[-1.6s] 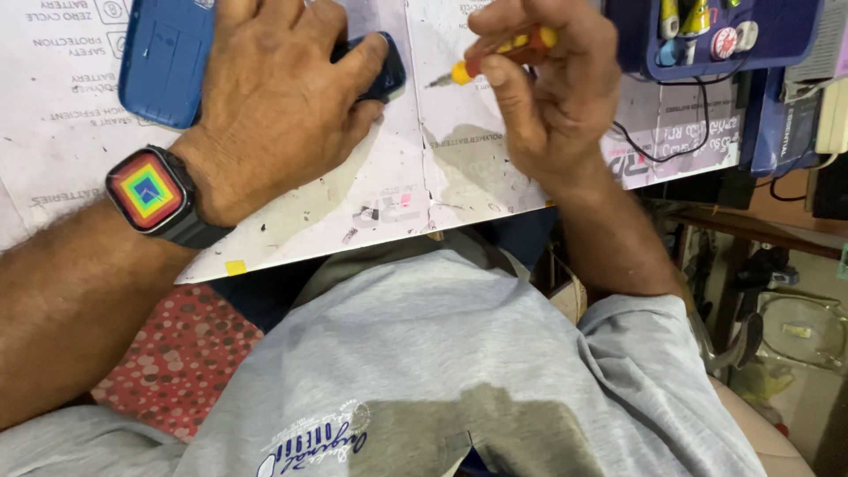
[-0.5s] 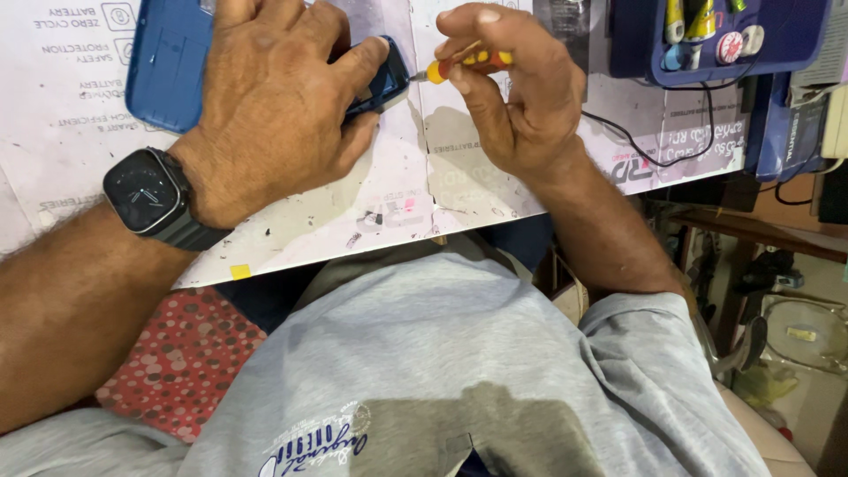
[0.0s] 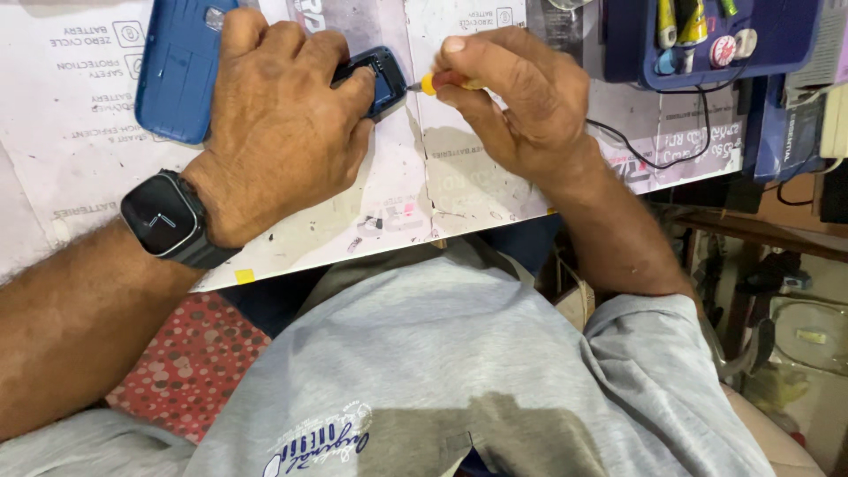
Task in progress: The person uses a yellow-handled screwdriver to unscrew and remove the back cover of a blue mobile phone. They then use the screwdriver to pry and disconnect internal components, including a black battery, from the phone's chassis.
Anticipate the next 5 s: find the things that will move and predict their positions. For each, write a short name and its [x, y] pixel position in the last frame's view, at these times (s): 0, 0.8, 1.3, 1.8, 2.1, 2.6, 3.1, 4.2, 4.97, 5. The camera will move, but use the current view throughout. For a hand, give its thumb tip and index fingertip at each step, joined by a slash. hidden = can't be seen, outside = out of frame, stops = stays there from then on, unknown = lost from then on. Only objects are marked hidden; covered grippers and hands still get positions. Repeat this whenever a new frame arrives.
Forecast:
yellow and red screwdriver: [453, 81] [463, 70] [465, 75] [457, 76] [449, 73] [441, 72] [439, 69] [445, 71] stops
right hand: [427, 94]/[451, 42] [436, 90]/[468, 30] [440, 92]/[464, 39] [430, 92]/[453, 40] [438, 82]/[447, 36] [429, 78]/[444, 31] [427, 74]/[441, 33] [428, 81]/[450, 36] [427, 73]/[451, 29] [425, 77]/[449, 26]

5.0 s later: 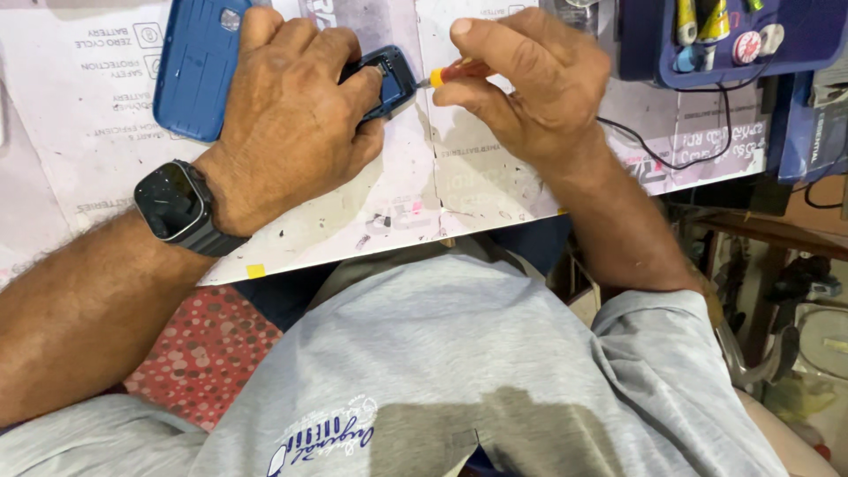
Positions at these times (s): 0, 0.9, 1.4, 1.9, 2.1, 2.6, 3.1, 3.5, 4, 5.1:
yellow and red screwdriver: [457, 73] [447, 71] [445, 65] outside outside outside outside outside outside outside
blue mobile phone body: [363, 89] [357, 95] [359, 92] [361, 80] [341, 90] stops
left hand: [373, 122]/[362, 94] [372, 124]/[363, 93] [369, 127]/[356, 98] [380, 144]/[371, 111] [386, 199]/[369, 191] [390, 210]/[368, 197] [391, 215]/[367, 198] [321, 39]/outside [337, 14]/outside [331, 16]/[313, 24]
right hand: [432, 79]/[454, 29] [437, 68]/[444, 20] [423, 76]/[440, 13] outside outside outside outside outside outside outside

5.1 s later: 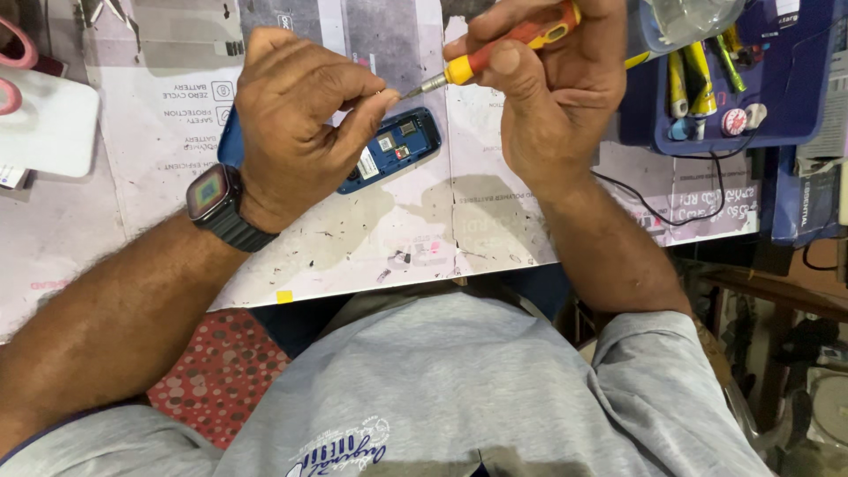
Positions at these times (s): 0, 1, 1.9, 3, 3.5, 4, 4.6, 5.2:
yellow and red screwdriver: [496, 56] [478, 76] [477, 78] [525, 125] [518, 132] [576, 113] [589, 107] [553, 115]
blue mobile phone body: [384, 150] [384, 150] [384, 150] [390, 148] [394, 148] [401, 149] [415, 154] [404, 152]
left hand: [391, 90]/[378, 97] [395, 107]/[373, 121] [395, 106]/[372, 122] [408, 180]/[413, 121] [408, 176]/[411, 123] [405, 165]/[409, 126] [415, 159]/[416, 148] [414, 171]/[427, 141]
right hand: [502, 50]/outside [473, 83]/[518, 5] [472, 83]/[514, 12] [516, 125]/[563, 78] [505, 133]/[548, 93] [578, 118]/[635, 75] [598, 109]/[653, 59] [546, 117]/[607, 67]

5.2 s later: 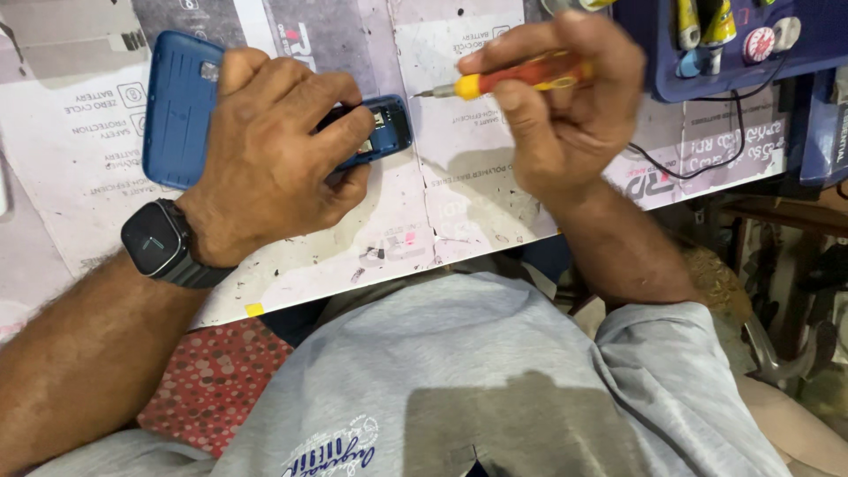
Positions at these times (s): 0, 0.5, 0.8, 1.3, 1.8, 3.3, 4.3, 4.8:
yellow and red screwdriver: [507, 81] [466, 91] [466, 92] [450, 91] [417, 83] [413, 90] [408, 85] [406, 84]
right hand: [501, 82]/[566, 13] [450, 98]/[492, 44] [452, 99]/[489, 47] [431, 99]/[464, 43] [406, 97]/[400, 32] [401, 124]/[403, 55] [403, 103]/[411, 48] [397, 99]/[402, 44]

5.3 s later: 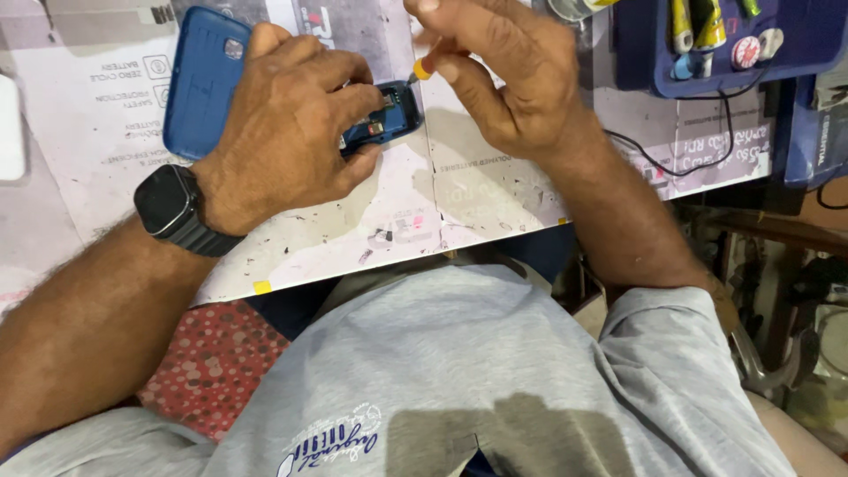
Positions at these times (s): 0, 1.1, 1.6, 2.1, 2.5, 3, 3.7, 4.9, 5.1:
right hand: [437, 61]/[435, 8] [424, 63]/[419, 23] [427, 62]/[424, 18] [437, 70]/[427, 38] [429, 65]/[438, 17] [450, 50]/[449, 5] [444, 50]/[440, 15] [416, 64]/[422, 19] [416, 66]/[427, 6]

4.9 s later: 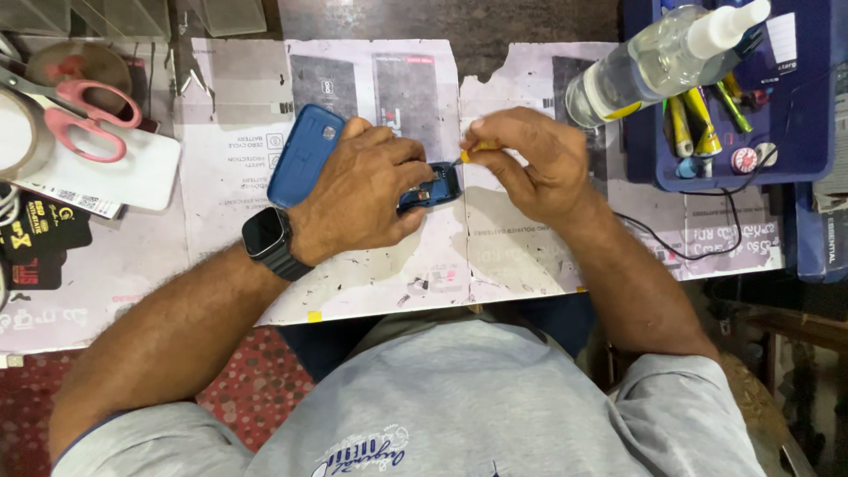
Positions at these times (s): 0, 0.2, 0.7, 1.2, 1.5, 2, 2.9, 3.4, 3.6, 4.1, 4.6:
yellow and red screwdriver: [477, 150] [482, 148] [485, 153] [489, 146] [484, 146] [482, 148] [504, 130] [543, 153] [724, 190] hidden hidden
blue mobile phone body: [416, 189] [418, 189] [422, 191] [423, 189] [423, 190] [424, 189] [423, 189] [420, 187] [430, 192] [424, 191] [437, 192]
left hand: [418, 213]/[428, 180] [419, 212]/[427, 178] [426, 214]/[435, 180] [428, 212]/[432, 181] [427, 212]/[430, 182] [429, 213]/[432, 182] [426, 212]/[432, 180] [428, 208]/[439, 167] [420, 212]/[432, 154] [402, 212]/[393, 178] [411, 206]/[419, 177]
right hand: [469, 153]/[476, 125] [468, 155]/[480, 118] [469, 171]/[481, 127] [472, 156]/[488, 119] [475, 155]/[485, 120] [474, 149]/[481, 119] [493, 131]/[499, 119] [559, 162]/[588, 150] [727, 202]/[749, 213] [599, 191]/[610, 186] [572, 222]/[582, 193]

